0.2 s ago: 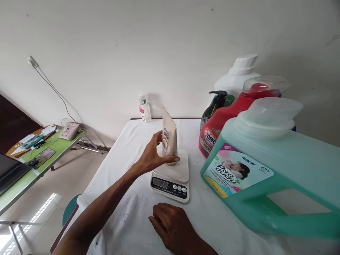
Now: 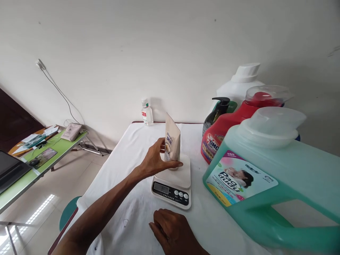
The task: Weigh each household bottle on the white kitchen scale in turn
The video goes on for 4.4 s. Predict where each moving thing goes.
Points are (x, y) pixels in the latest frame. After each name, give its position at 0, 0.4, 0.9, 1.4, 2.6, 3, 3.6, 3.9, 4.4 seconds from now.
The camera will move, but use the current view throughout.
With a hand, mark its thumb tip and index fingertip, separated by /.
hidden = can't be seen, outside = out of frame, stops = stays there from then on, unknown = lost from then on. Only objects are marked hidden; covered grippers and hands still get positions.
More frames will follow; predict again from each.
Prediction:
beige squeeze tube: (172, 142) (143, 122) (133, 108) (134, 109) (140, 113) stops
translucent green detergent jug: (271, 183) (271, 183) (271, 183) (271, 183) (292, 182) (291, 210) (276, 166) (192, 140) (168, 136)
left hand: (182, 163)/(172, 143) (153, 135)/(143, 127) (141, 115)/(133, 113) (143, 116)/(135, 114) unknown

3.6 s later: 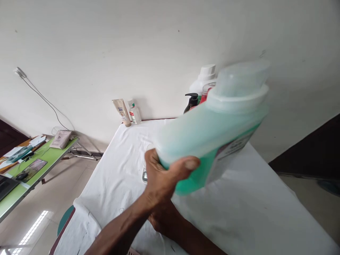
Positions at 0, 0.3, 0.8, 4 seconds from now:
translucent green detergent jug: (212, 138) (162, 128) (151, 131) (156, 131)
left hand: (189, 158)/(177, 173) (129, 129)/(131, 149) (127, 122)/(130, 138) (119, 139)/(128, 144)

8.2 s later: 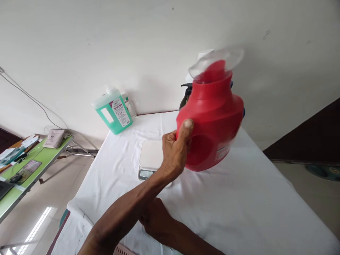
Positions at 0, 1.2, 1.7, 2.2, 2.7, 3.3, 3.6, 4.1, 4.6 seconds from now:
red OMO detergent jug: (210, 124) (150, 130) (147, 130) stops
left hand: (185, 119)/(182, 147) (124, 124)/(126, 143) (119, 125)/(129, 144) (109, 131)/(124, 140) (122, 142)/(124, 156) (125, 143)/(125, 156) (126, 143)/(125, 155) (127, 144)/(126, 155) (107, 131)/(124, 136)

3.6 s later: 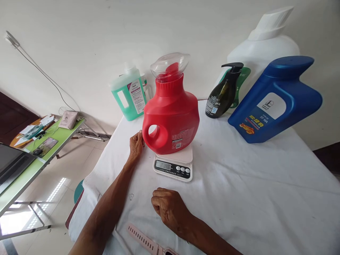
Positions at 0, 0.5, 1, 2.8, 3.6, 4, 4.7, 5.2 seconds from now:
red OMO detergent jug: (171, 118) (171, 118) (171, 118) (149, 96) stops
dark olive pump bottle: (223, 94) (223, 94) (223, 94) (223, 94) (227, 90) (222, 93) (173, 120) (171, 124)
left hand: (143, 130)/(141, 143) (144, 132)/(142, 143) (129, 114)/(144, 122) (141, 87)/(137, 97) (243, 96)/(223, 86) (233, 103)/(219, 88) (183, 134)/(175, 117) (181, 139)/(173, 122)

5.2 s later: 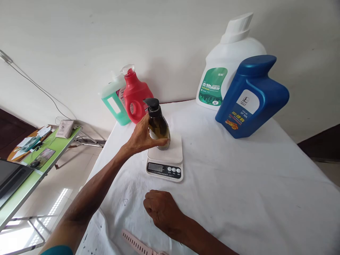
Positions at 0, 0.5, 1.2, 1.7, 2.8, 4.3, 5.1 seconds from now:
dark olive pump bottle: (158, 127) (160, 127) (160, 127) (160, 127) (163, 126) (120, 118) (120, 118)
left hand: (167, 140)/(158, 125) (152, 134)/(150, 125) (135, 136)/(140, 141) (138, 137)/(140, 142) (171, 148)/(158, 122) (133, 123)/(117, 118) (271, 116)/(229, 95)

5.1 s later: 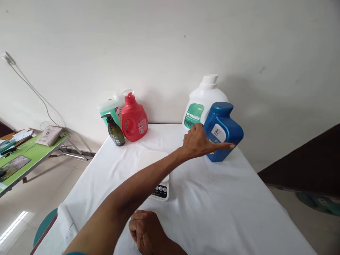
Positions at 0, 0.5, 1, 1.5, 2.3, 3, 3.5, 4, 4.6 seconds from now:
blue plastic bottle: (223, 132) (219, 122) (204, 130) (163, 136) (154, 142) stops
left hand: (234, 147)/(207, 126) (231, 140)/(211, 118) (208, 129)/(197, 124) (158, 139)/(152, 132) (149, 148)/(144, 139) (125, 144)/(134, 147) (125, 153)/(132, 159) stops

